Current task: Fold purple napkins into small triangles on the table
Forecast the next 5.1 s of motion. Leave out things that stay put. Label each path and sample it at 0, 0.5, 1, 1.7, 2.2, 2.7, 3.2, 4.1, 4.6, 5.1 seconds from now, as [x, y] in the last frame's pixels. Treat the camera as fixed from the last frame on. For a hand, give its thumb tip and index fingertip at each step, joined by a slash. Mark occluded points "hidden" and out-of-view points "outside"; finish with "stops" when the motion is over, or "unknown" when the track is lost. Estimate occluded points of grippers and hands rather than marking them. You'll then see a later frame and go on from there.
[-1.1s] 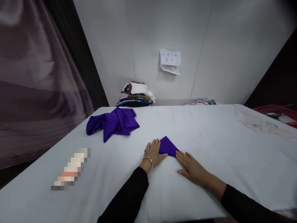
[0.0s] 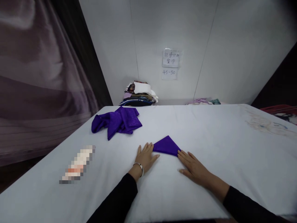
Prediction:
purple napkin folded into a triangle: [167, 146] [167, 146] [167, 146] [167, 146] [167, 146] [166, 144] [166, 146] [156, 141] stops
left hand: [159, 154]/[155, 144] [170, 154]/[165, 142] [161, 153]/[156, 141] stops
right hand: [181, 171]/[176, 155] [181, 171]/[176, 155] [180, 167]/[175, 151] [174, 162]/[171, 147] [178, 145]/[176, 141] [166, 142]/[164, 137] [169, 145]/[163, 137] [176, 140]/[173, 136] [175, 139]/[172, 139] [172, 138]/[170, 139]

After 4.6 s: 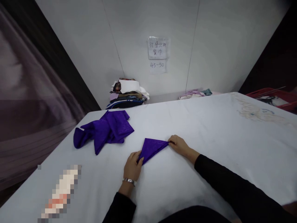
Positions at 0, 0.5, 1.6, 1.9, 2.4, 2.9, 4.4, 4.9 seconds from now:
left hand: [142, 157]/[142, 151] [142, 158]/[142, 151] [138, 162]/[147, 156] [138, 161]/[147, 156] [138, 161]/[147, 156] [137, 163]/[145, 158] [160, 159]/[160, 145] [162, 159]/[158, 146]
right hand: [170, 143]/[168, 144] [168, 142]/[166, 143] [168, 141]/[169, 142] [170, 141]/[170, 144] [160, 153]/[157, 140] [169, 155]/[165, 143] [145, 156]/[146, 142] [159, 154]/[159, 140]

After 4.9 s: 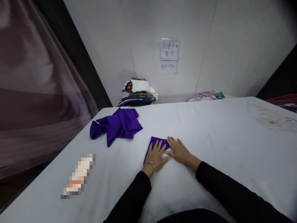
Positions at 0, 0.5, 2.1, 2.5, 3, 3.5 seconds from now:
left hand: [169, 158]/[165, 145] [156, 172]/[148, 156] unknown

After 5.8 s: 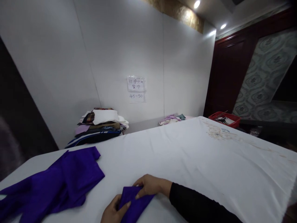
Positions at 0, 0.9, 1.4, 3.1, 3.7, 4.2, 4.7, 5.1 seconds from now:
purple napkin folded into a triangle: [134, 201] [141, 201] [141, 201] [147, 194] stops
right hand: [136, 202]/[132, 188] [147, 192]/[142, 186] [148, 192]/[142, 186] [151, 188]/[150, 171] [141, 196]/[140, 176] [155, 194]/[153, 173] [163, 212]/[155, 184] [159, 213]/[152, 182]

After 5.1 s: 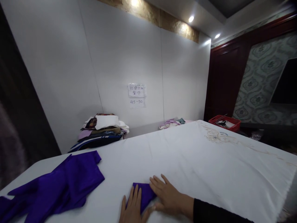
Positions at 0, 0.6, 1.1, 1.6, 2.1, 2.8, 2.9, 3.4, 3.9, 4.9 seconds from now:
left hand: [149, 207]/[140, 189] [149, 207]/[141, 189] [149, 207]/[141, 190] [149, 207]/[141, 190] [149, 207]/[141, 189] [149, 207]/[141, 190] [147, 208]/[143, 189] [148, 209]/[142, 189] [145, 220]/[137, 199] outside
right hand: [154, 212]/[149, 184] [162, 208]/[157, 182] [155, 214]/[149, 189] [144, 191]/[145, 185] [146, 196]/[145, 185] [149, 193]/[147, 178] [138, 206]/[135, 184] [143, 208]/[140, 185] [145, 210]/[142, 186] [147, 213]/[144, 187]

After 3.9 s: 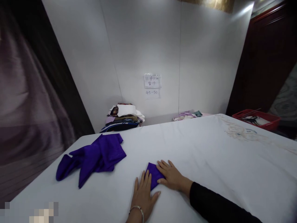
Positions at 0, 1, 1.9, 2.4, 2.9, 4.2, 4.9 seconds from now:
left hand: [158, 190]/[151, 174] [139, 202]/[142, 200] [163, 188]/[156, 171] stops
right hand: [158, 183]/[156, 165] [159, 186]/[157, 167] [159, 186]/[157, 167] [155, 186]/[152, 167] [162, 187]/[158, 169] [169, 186]/[164, 169] unknown

